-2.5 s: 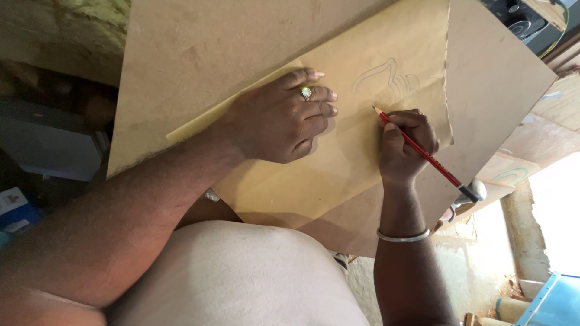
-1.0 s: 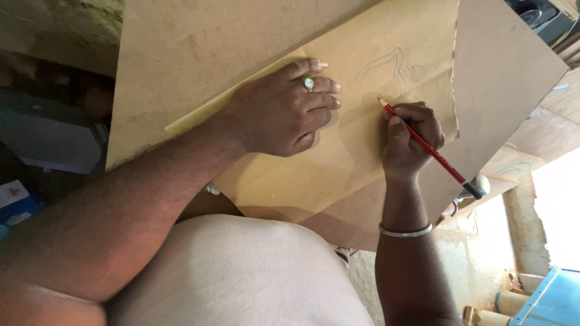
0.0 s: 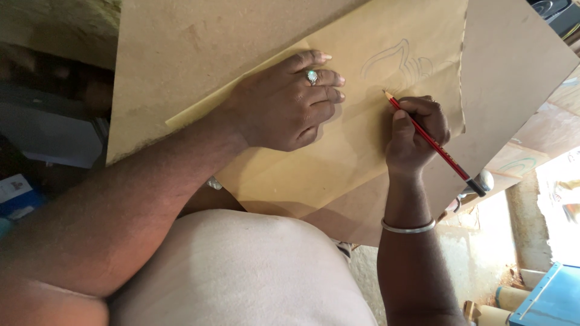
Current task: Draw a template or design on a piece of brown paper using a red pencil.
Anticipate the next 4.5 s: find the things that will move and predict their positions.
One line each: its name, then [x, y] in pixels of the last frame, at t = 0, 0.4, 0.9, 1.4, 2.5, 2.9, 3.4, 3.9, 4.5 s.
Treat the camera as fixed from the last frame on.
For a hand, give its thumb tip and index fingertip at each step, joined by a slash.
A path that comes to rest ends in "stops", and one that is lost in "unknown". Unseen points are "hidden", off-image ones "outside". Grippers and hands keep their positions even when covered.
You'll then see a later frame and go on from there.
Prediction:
red pencil with black end: [434, 143] [434, 143] [434, 143] [433, 142] [457, 134] [451, 135] stops
right hand: [402, 110]/[404, 107] [402, 110]/[404, 107] [402, 111]/[403, 107] [403, 109]/[404, 106] [419, 104]/[419, 101] [408, 104]/[410, 103] stops

